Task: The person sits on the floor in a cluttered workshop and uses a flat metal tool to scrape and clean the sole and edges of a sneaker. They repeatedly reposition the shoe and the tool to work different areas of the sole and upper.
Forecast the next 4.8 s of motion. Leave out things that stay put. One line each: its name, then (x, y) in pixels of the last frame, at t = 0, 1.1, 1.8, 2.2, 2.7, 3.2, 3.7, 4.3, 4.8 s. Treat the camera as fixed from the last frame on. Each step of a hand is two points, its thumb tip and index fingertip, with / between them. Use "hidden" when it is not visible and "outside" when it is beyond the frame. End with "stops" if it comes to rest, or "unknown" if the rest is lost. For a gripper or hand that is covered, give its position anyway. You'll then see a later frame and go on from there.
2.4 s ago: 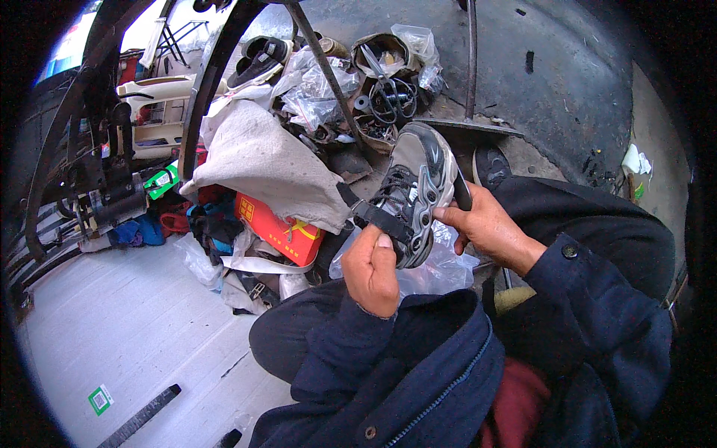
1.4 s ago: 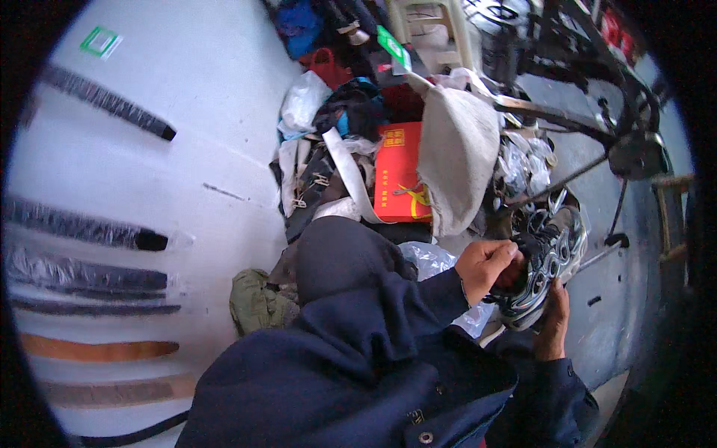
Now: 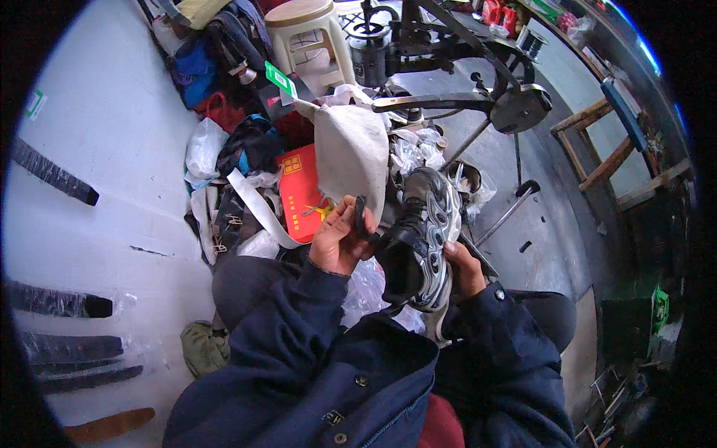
gray and black sneaker: (423, 237) (426, 238) (443, 230) (439, 231) (389, 246) (421, 234) (426, 244) stops
flat metal blade: hidden hidden hidden hidden (474, 220) (467, 237) (465, 236) (463, 236) (471, 231)
left hand: (349, 207)/(359, 204) (353, 206)/(360, 229) (355, 215)/(371, 214) (373, 251)/(382, 243) (386, 245)/(384, 253) (401, 250)/(411, 256) (407, 258)/(420, 263) (408, 257)/(419, 265) (413, 258)/(428, 261)
right hand: (450, 245)/(425, 240) (447, 247)/(429, 240) (469, 243)/(447, 225) (459, 247)/(447, 235) (458, 226)/(452, 230) (470, 218)/(444, 223) (456, 222)/(445, 217) (450, 224)/(438, 224) (456, 226)/(441, 230)

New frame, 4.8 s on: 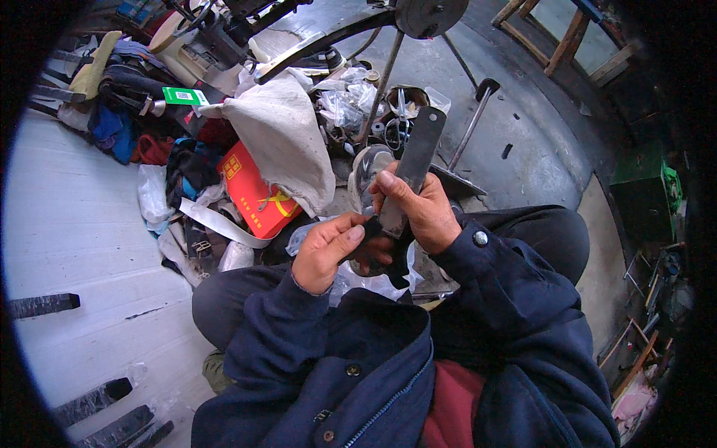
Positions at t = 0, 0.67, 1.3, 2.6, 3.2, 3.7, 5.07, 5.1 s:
left hand: (356, 227)/(379, 222) (359, 228)/(379, 219) (376, 238)/(389, 222) (377, 238)/(388, 221) (380, 240)/(390, 223) (380, 241)/(390, 224) (362, 225)/(380, 216) (361, 224)/(380, 216)
right hand: (388, 174)/(376, 183) (382, 174)/(375, 184) (398, 159)/(387, 180) (397, 163)/(389, 183) (397, 162)/(389, 180) (397, 162)/(387, 181) (390, 168)/(380, 183) (390, 168)/(380, 183)

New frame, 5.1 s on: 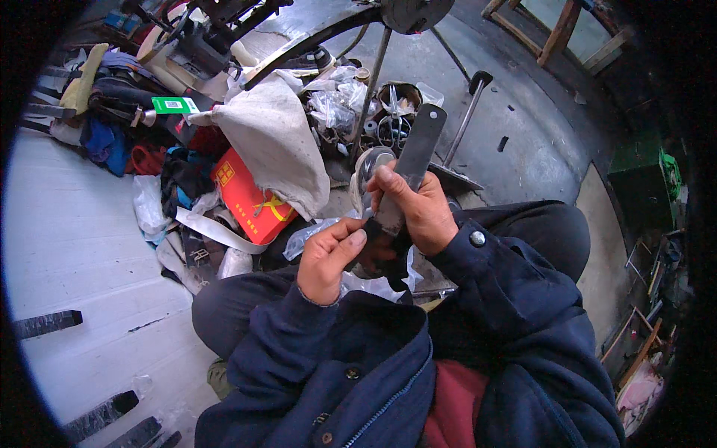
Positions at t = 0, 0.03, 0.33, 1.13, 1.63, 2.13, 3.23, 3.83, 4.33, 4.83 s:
gray and black sneaker: (372, 207) (372, 208) (366, 210) (355, 248) (361, 246) (362, 230) (372, 214) (364, 208) (366, 208) (361, 202)
flat metal blade: (411, 168) (411, 168) (414, 168) (376, 206) (383, 197) (393, 193) (405, 180) (405, 182) (408, 179) (404, 183)
left hand: (356, 231)/(375, 220) (355, 230)/(374, 221) (357, 231)/(377, 226) (335, 238)/(342, 237) (347, 237)/(339, 228) (339, 233)/(344, 232) (352, 238)/(351, 237) (354, 239)/(353, 238) (353, 236)/(352, 237) (343, 231)/(346, 231)
right hand: (382, 172)/(373, 187) (382, 172)/(372, 187) (382, 172)/(375, 186) (363, 238)/(359, 237) (366, 232)/(365, 228) (365, 218)/(366, 221) (378, 196)/(374, 188) (380, 190)/(372, 180) (378, 193)/(374, 185) (375, 206)/(369, 194)

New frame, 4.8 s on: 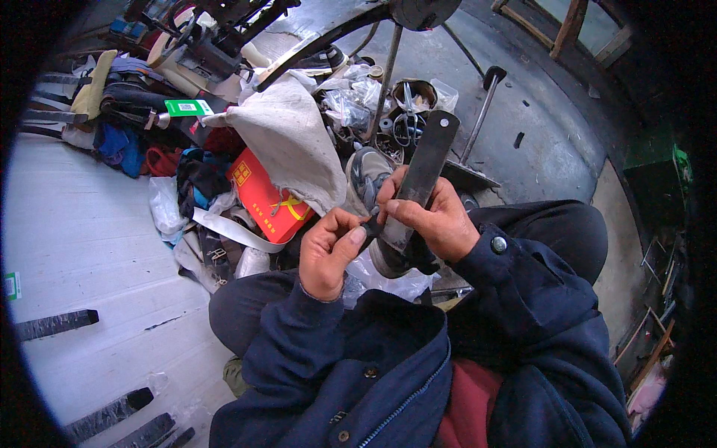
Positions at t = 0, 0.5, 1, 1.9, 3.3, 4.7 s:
gray and black sneaker: (376, 202) (379, 204) (371, 200) (389, 224) (375, 207) (368, 202)
flat metal blade: (419, 181) (423, 175) (412, 184) (399, 190) (415, 179) (422, 168)
left hand: (359, 231)/(362, 230) (366, 241)/(364, 241) (361, 239)/(362, 239) (387, 239)/(367, 230) (348, 225)/(359, 231) (343, 227)/(348, 234)
right hand: (390, 205)/(385, 194) (390, 191)/(385, 181) (384, 211)/(379, 205) (385, 223)/(389, 221) (384, 195)/(377, 185) (385, 191)/(376, 175)

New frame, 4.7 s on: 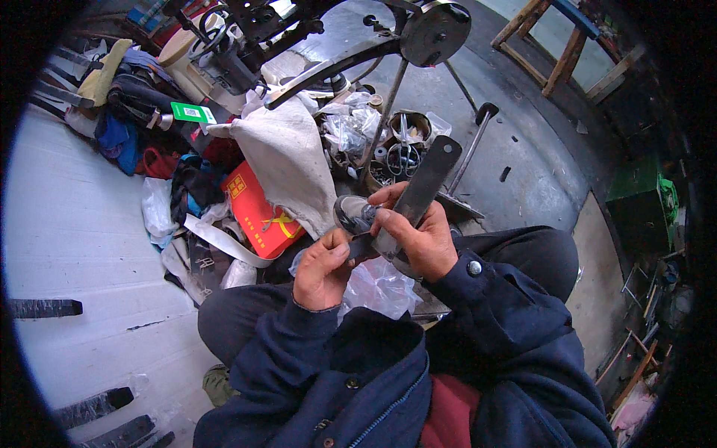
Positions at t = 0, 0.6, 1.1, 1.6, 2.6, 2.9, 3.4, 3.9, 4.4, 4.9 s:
flat metal blade: (417, 197) (420, 196) (426, 194) (419, 192) (419, 194) (426, 193) (420, 195) (426, 193) (416, 188) (388, 193)
small black strap piece: (361, 248) (364, 252) (365, 254) (370, 264) (363, 269) (366, 269) (366, 271) (369, 268) (352, 274) (342, 268)
left hand: (341, 246)/(344, 252) (344, 254)/(347, 257) (338, 253)/(346, 265) (345, 265)/(349, 276) (335, 275)/(345, 281) (339, 278)/(349, 285) (337, 279)/(348, 283) (340, 276)/(351, 285) (329, 279)/(350, 279) (309, 274)/(344, 250)
right hand: (382, 216)/(374, 200) (381, 207)/(374, 190) (391, 197)/(382, 188) (382, 204)/(376, 197) (381, 208)/(373, 200) (390, 199)/(381, 195) (382, 209)/(376, 206) (391, 202)/(382, 199) (375, 212)/(369, 207) (361, 222)/(359, 221)

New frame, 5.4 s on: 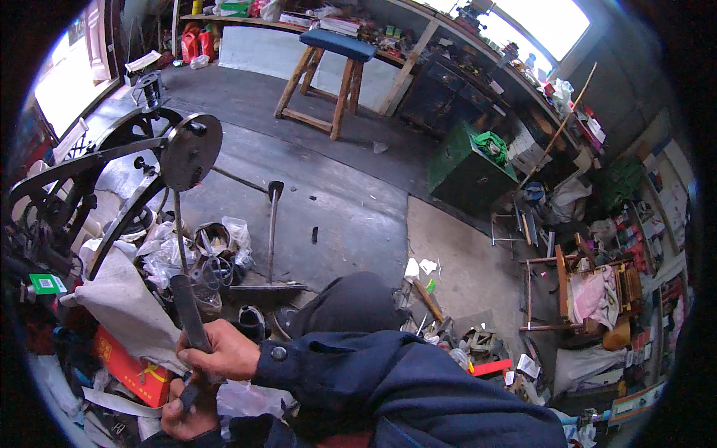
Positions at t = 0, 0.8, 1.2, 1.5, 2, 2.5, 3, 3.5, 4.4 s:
gray and black sneaker: hidden (193, 355) (205, 352) (206, 355) (218, 376) (225, 353) (227, 370) (227, 370) hidden
flat metal blade: (193, 323) (193, 332) (207, 322) (210, 324) (207, 328) (225, 322) (323, 249) (243, 301) (149, 358)
small black strap piece: (189, 394) (195, 370) (198, 360) (201, 361) (206, 366) (215, 353) (310, 220) (300, 269) hidden
left hand: (174, 406)/(189, 379) (188, 366)/(202, 356) (208, 367)/(207, 359) (210, 368)/(207, 357) (210, 373)/(210, 355) (215, 366)/(209, 355) (175, 360)/(169, 349) (98, 387)/(89, 372) (144, 389)/(131, 380)
right hand: (184, 355)/(187, 355) (192, 355)/(198, 357) (197, 347)/(204, 353) (200, 346)/(205, 354) (205, 354)/(212, 356) (222, 348)/(227, 353) (323, 225)/(312, 232) (240, 293)/(229, 306) (160, 361)/(149, 351)

